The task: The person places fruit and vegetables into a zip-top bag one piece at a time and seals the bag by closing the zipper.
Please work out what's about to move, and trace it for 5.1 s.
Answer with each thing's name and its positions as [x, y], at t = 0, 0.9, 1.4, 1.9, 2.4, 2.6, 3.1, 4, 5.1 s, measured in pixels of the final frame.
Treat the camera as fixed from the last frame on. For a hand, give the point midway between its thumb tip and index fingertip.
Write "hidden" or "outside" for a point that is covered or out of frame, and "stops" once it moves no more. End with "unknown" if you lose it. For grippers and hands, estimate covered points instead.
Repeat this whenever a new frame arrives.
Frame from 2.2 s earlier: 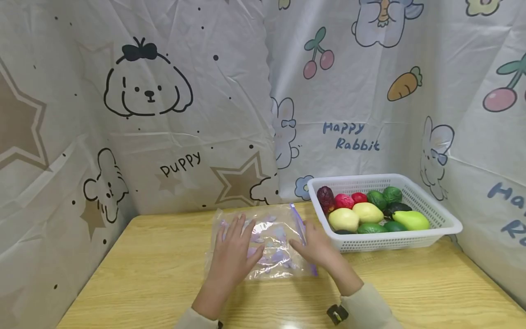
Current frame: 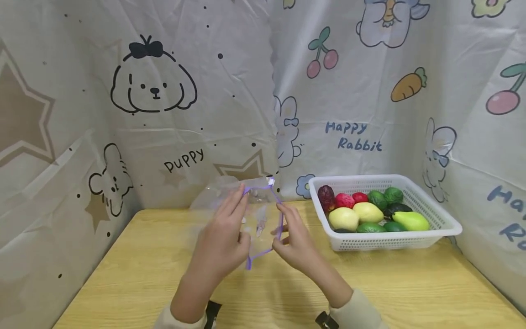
clear zip-top bag with purple zipper: [251, 222] [262, 221] [262, 221] [262, 218] [261, 219] [261, 219] [264, 219] [266, 213] [266, 211]
pale yellow pear: [344, 220] [340, 217] [343, 217] [326, 187] [286, 215] [285, 218] [244, 247] stops
left hand: [237, 210] [249, 201] [262, 207] [260, 200] [256, 196] [256, 195] [255, 194] [258, 192] [258, 190]
right hand: [269, 219] [328, 212] [330, 213] [318, 184] [277, 213] [277, 216] [280, 214] [288, 204] [353, 216]

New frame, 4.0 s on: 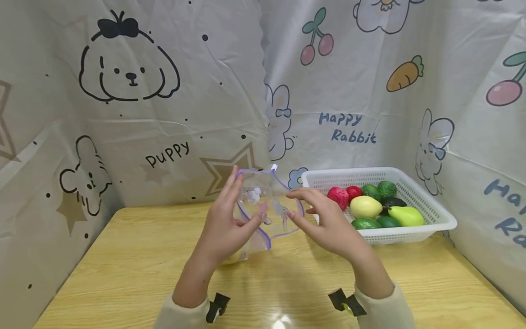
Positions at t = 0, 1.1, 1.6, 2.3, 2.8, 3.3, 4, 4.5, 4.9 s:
glossy green avocado: [367, 224] hidden [356, 216] [353, 223] [352, 222] [346, 205] [294, 197] [284, 215] [280, 221]
right hand: [282, 204] [348, 212] [347, 216] [342, 222] [342, 221] [338, 203] [291, 199] [275, 213] [276, 212]

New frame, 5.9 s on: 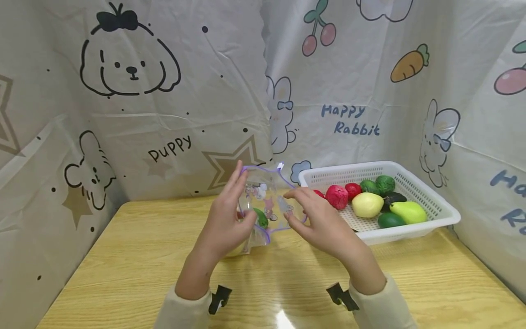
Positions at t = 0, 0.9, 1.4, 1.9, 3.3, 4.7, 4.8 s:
glossy green avocado: [259, 218] [260, 218] [259, 218] [259, 218] [260, 221] [253, 208] [252, 209]
dark red apple: [328, 213] [328, 213] [326, 213] [330, 208] [323, 183] [260, 225] [260, 223]
right hand: [279, 205] [324, 192] [314, 208] [316, 216] [314, 184] [284, 210] [288, 212]

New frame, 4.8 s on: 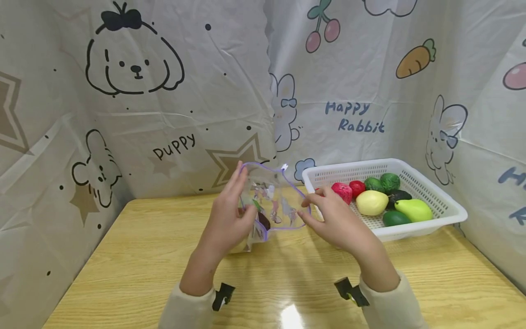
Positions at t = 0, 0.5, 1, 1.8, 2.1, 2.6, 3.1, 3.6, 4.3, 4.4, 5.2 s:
clear zip-top bag with purple zipper: [263, 208] [264, 215] [262, 208] [264, 203] [262, 208] [254, 214] [243, 205] [249, 209] stops
pale yellow pear: hidden [245, 256] [262, 254] [257, 243] [254, 246] [238, 252] [223, 249] [224, 248] hidden hidden [223, 247]
glossy green avocado: [256, 207] [263, 215] [265, 216] [259, 207] [260, 212] [252, 216] hidden hidden hidden hidden hidden
dark red apple: [263, 221] [265, 231] [276, 229] [276, 223] [276, 222] [264, 229] [238, 231] [247, 226] stops
black avocado: [348, 228] [348, 228] [348, 228] [348, 228] [348, 228] [348, 228] [348, 228] hidden hidden hidden [339, 194]
left hand: [244, 186] [246, 190] [228, 182] [230, 179] [231, 181] [224, 177] [217, 175] [228, 179] stops
right hand: [292, 210] [279, 191] [291, 181] [290, 181] [286, 188] [313, 188] [324, 211] [321, 217] [322, 221] [323, 220] [321, 190]

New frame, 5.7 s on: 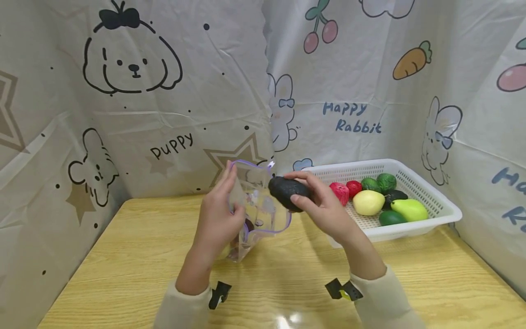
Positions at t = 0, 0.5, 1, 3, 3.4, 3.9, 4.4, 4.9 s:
dark red apple: [247, 228] [245, 237] stops
black avocado: [289, 193] [282, 205] [283, 204] [258, 225] [256, 225] [256, 226] [259, 226] [261, 227]
smooth dark green avocado: [392, 218] [392, 218] [392, 218] hidden [361, 225] [337, 222] [337, 216] [330, 191]
left hand: [233, 185] [231, 192] [229, 187] [227, 177] [225, 177] [227, 177] [229, 179] [231, 178]
right hand: [282, 187] [269, 201] [269, 200] [371, 214] [349, 218] [324, 222] [324, 213] [316, 189]

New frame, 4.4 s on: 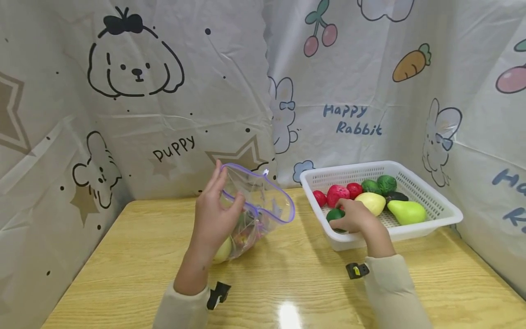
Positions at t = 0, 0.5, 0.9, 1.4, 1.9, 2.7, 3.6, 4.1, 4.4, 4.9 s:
clear zip-top bag with purple zipper: [247, 215] [249, 214] [249, 214] [250, 215] [250, 215] [253, 217] [265, 209] [273, 207] [263, 208] [259, 213]
pale yellow pear: [223, 249] [223, 250] [223, 249] [223, 250] [224, 251] [224, 252] [257, 246] [279, 250] [254, 247] [255, 243]
glossy green avocado: [242, 221] [243, 222] [243, 221] [244, 222] [244, 223] [248, 226] [263, 208] [274, 214] [253, 209] [253, 210]
dark red apple: [242, 238] [244, 238] [244, 238] [245, 239] [245, 240] [246, 244] [282, 229] [291, 227] [276, 228] [275, 228]
black avocado: [259, 227] [260, 227] [261, 227] [260, 228] [260, 229] hidden hidden [285, 201] [271, 205] [269, 206]
smooth dark green avocado: [337, 218] [330, 192] [302, 190] [284, 196] [282, 199] [269, 230] [277, 206] hidden hidden hidden
right hand: [324, 215] [316, 190] [292, 186] [275, 194] [273, 198] [274, 204] [285, 184] [292, 177] [282, 188] [278, 194]

